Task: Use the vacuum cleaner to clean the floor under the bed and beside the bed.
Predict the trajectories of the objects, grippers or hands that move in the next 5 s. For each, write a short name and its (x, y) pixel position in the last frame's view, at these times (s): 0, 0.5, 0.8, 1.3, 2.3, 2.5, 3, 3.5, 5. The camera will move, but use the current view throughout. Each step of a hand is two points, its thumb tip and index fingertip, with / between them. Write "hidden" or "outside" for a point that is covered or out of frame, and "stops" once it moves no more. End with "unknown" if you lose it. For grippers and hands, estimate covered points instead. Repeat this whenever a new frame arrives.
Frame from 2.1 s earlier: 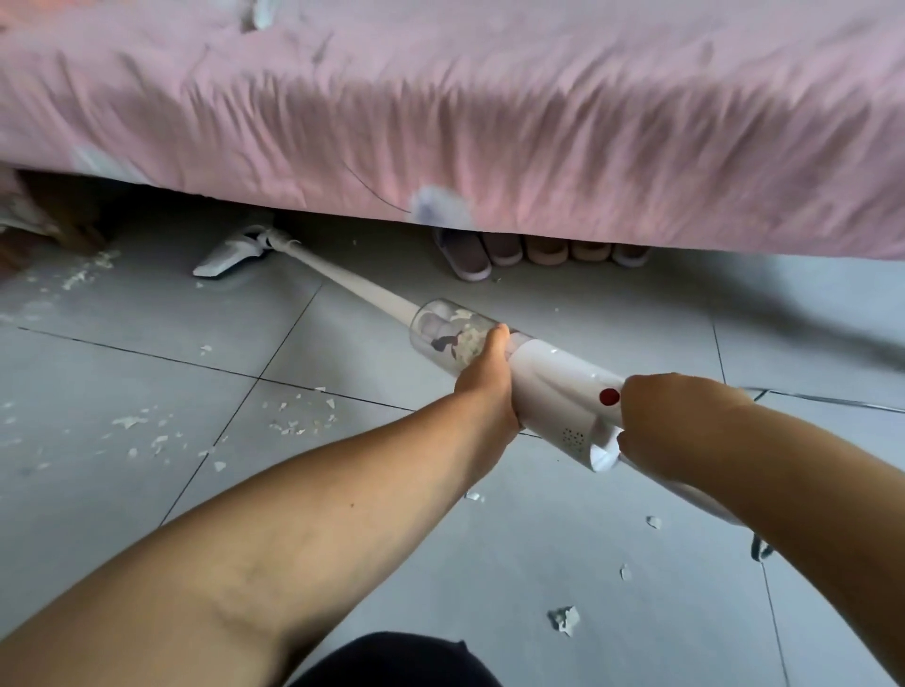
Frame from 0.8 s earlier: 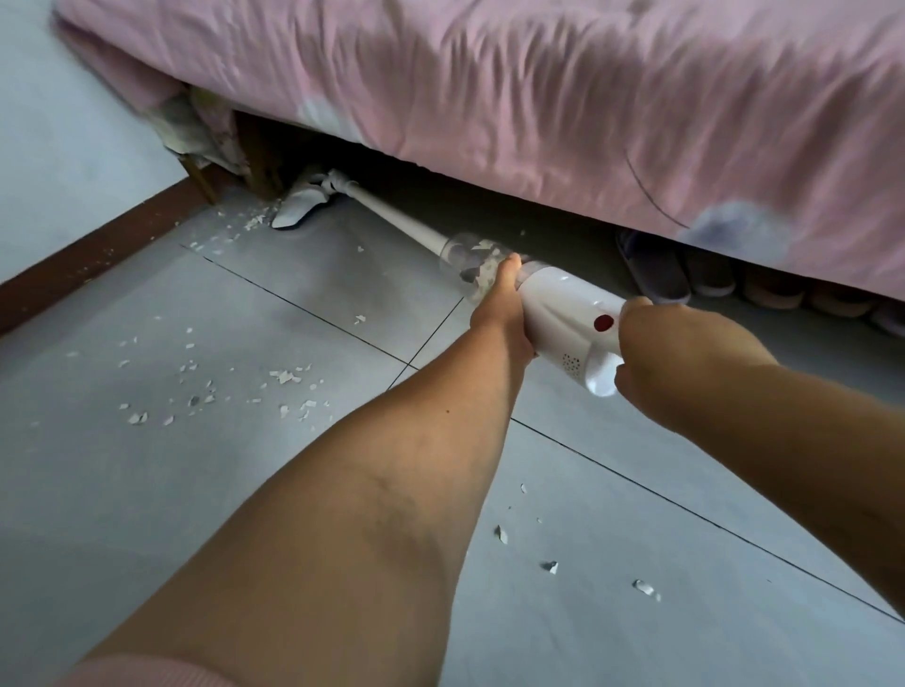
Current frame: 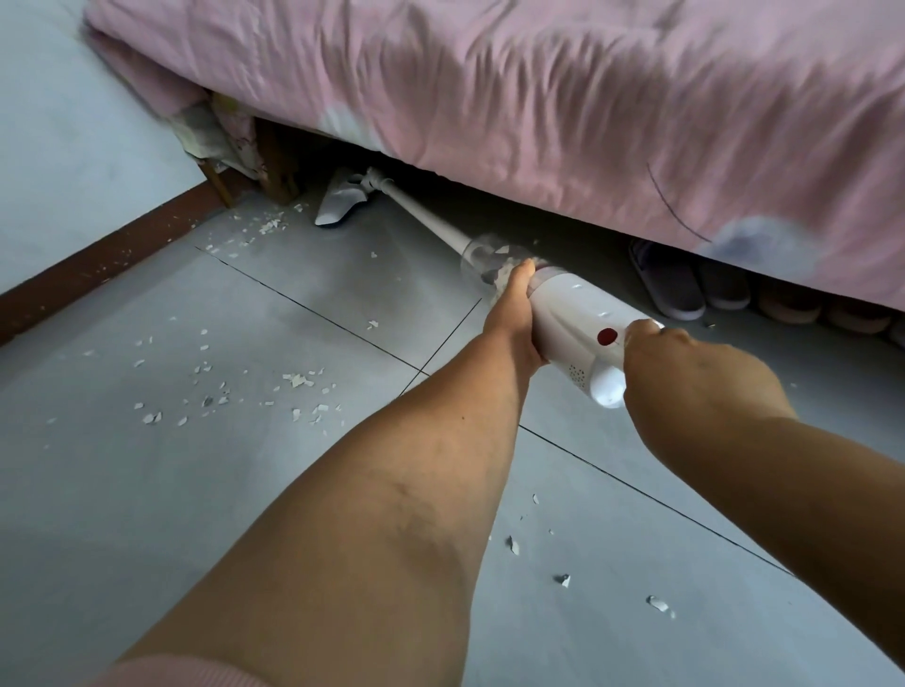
white stick vacuum cleaner: (554, 303) (531, 306) (564, 324) (553, 347) (678, 397) (641, 391) (567, 380) (558, 359) outside
left hand: (537, 258)/(552, 290) (507, 263)/(528, 291) (546, 274)/(554, 305) (532, 296)/(543, 325) (657, 335)/(647, 365) (620, 332)/(615, 364) (547, 323)/(550, 353) (544, 308)/(550, 338) (878, 418)/(856, 474)
right hand: (660, 378)/(647, 339) (630, 373)/(620, 336) (673, 400)/(661, 360) (673, 428)/(657, 383) (839, 522)/(812, 462) (800, 511)/(774, 459) (684, 480)/(670, 437) (664, 450)/(657, 419) outside

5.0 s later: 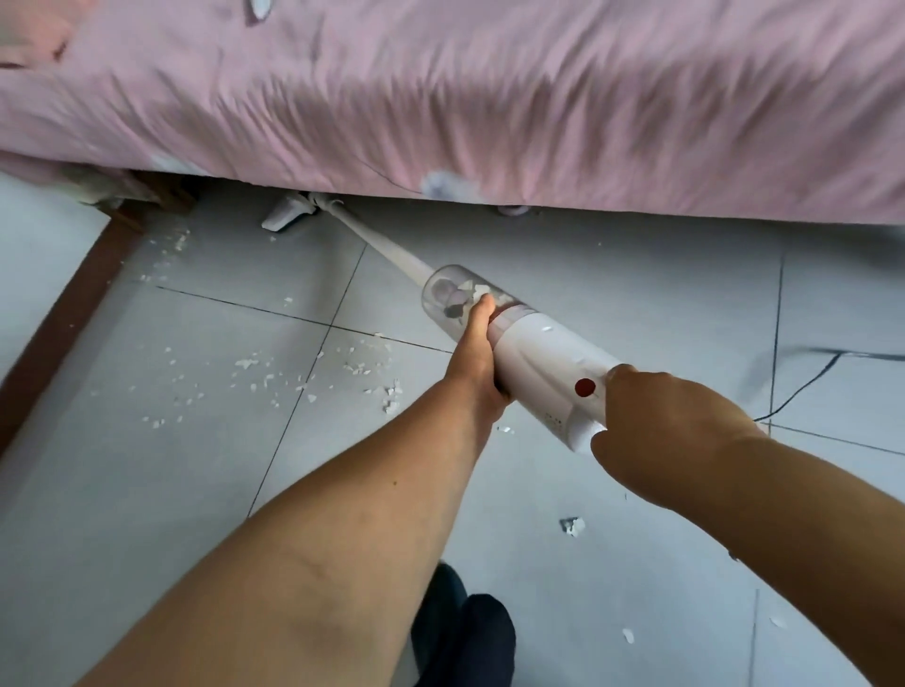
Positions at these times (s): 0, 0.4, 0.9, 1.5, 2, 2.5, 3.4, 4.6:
white stick vacuum cleaner: (520, 347) (668, 493) hidden hidden hidden hidden outside hidden
left hand: (497, 292)/(522, 321) (587, 364)/(625, 417) unknown
right hand: (602, 414)/(605, 388) outside unknown

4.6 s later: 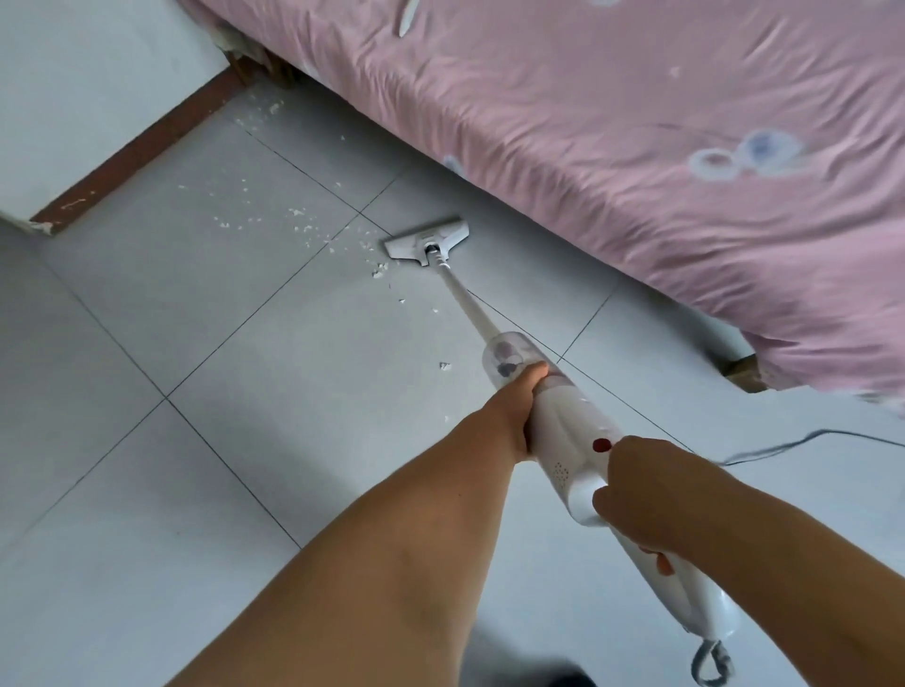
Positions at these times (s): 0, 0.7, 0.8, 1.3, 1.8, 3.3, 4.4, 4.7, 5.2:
white stick vacuum cleaner: (556, 408) (577, 366) (561, 329) (499, 254) (533, 259) outside outside outside outside
left hand: (553, 360)/(556, 393) (563, 322)/(569, 355) (548, 293)/(555, 328) (493, 232)/(505, 263) (525, 236)/(535, 266) outside outside outside outside
right hand: (621, 485)/(595, 477) (653, 430)/(628, 397) (628, 383)/(610, 359) (545, 279)/(534, 267) (590, 291)/(570, 283) outside outside outside outside

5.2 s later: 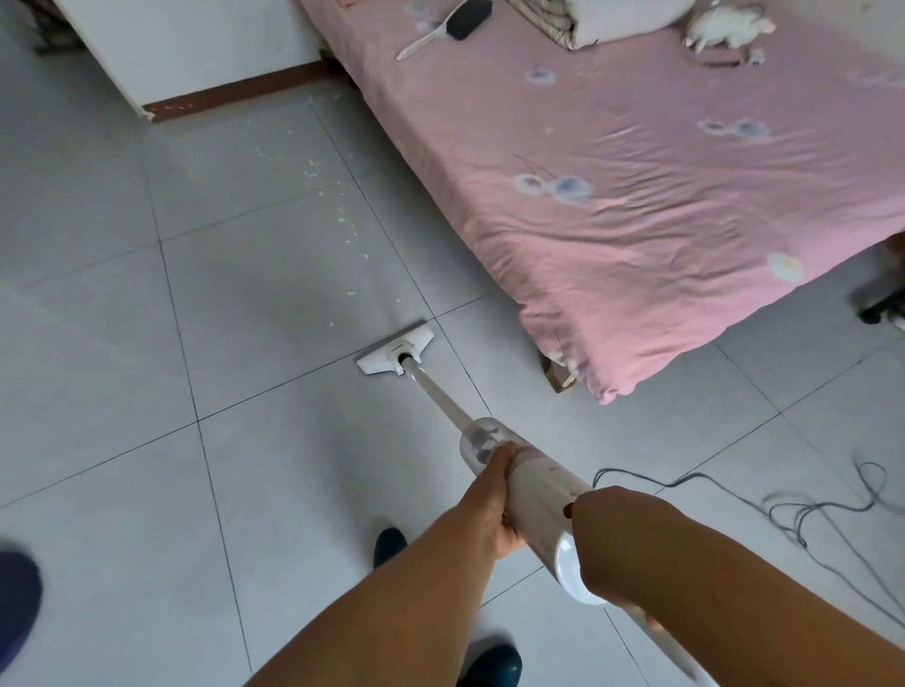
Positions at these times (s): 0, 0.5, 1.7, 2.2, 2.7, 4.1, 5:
white stick vacuum cleaner: (533, 480) (442, 451) (414, 387) (456, 398) (405, 313) (387, 195) (344, 152)
left hand: (526, 442)/(538, 475) (442, 417)/(459, 449) (425, 364)/(431, 398) (471, 374)/(468, 408) (421, 297)/(422, 334) (392, 181)/(400, 219) (353, 145)/(360, 172)
right hand: (591, 547)/(572, 508) (471, 505)/(470, 487) (432, 422)/(435, 427) (476, 431)/(480, 443) (399, 321)/(408, 336) (390, 189)/(398, 203) (341, 140)/(351, 154)

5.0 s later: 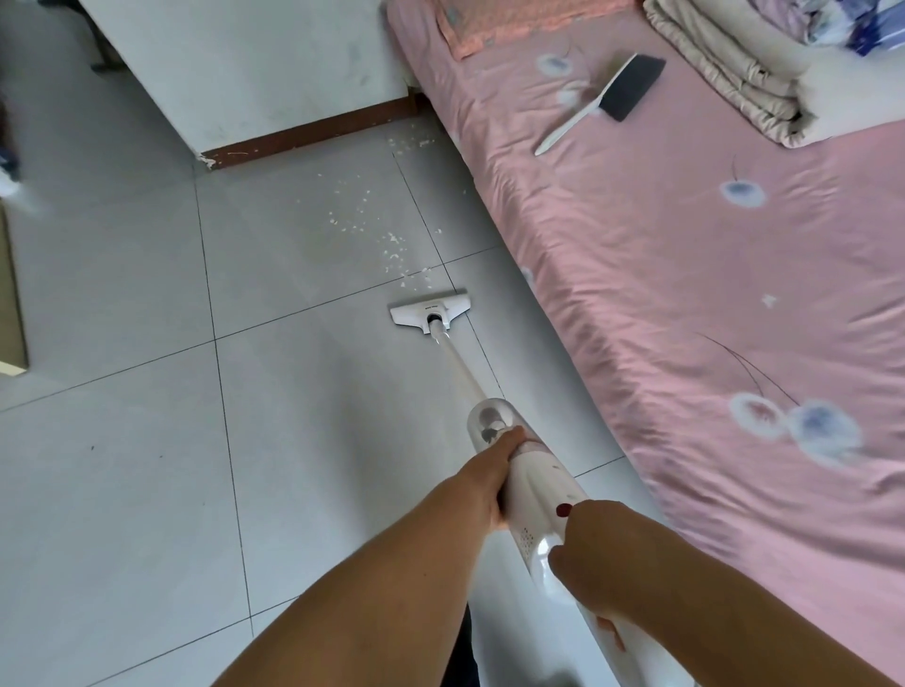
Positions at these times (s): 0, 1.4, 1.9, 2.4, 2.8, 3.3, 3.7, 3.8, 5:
white stick vacuum cleaner: (532, 475) (515, 313) (481, 270) (461, 244) (445, 235) (442, 255) (479, 312) (483, 318) (460, 190)
left hand: (533, 427)/(536, 462) (513, 287)/(518, 327) (485, 251)/(490, 289) (469, 234)/(474, 268) (453, 226)/(457, 257) (457, 246)/(458, 277) (499, 302)/(493, 337) (504, 305)/(497, 338) (477, 184)/(476, 216)
right hand: (561, 534)/(567, 539) (539, 334)/(545, 342) (498, 277)/(504, 282) (472, 246)/(477, 251) (450, 233)/(455, 249) (457, 266)/(457, 266) (497, 331)/(497, 335) (500, 337)/(507, 336) (464, 194)/(466, 180)

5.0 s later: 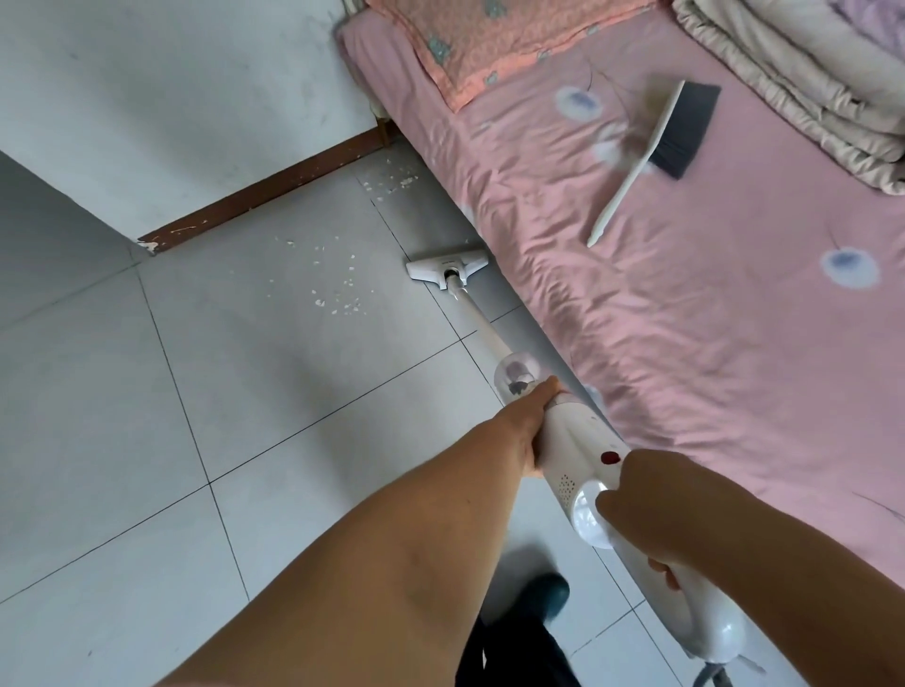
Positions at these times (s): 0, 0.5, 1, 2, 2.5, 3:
white stick vacuum cleaner: (567, 425) (574, 362) (521, 284) (467, 216) (456, 202) (445, 190)
left hand: (569, 378)/(568, 414) (572, 324)/(573, 357) (522, 256)/(527, 293) (472, 198)/(473, 230) (463, 185)/(463, 216) (449, 174)/(453, 205)
right hand: (608, 489)/(627, 498) (626, 402)/(628, 412) (554, 311)/(567, 305) (486, 237)/(492, 231) (471, 219)/(480, 221) (457, 209)/(466, 219)

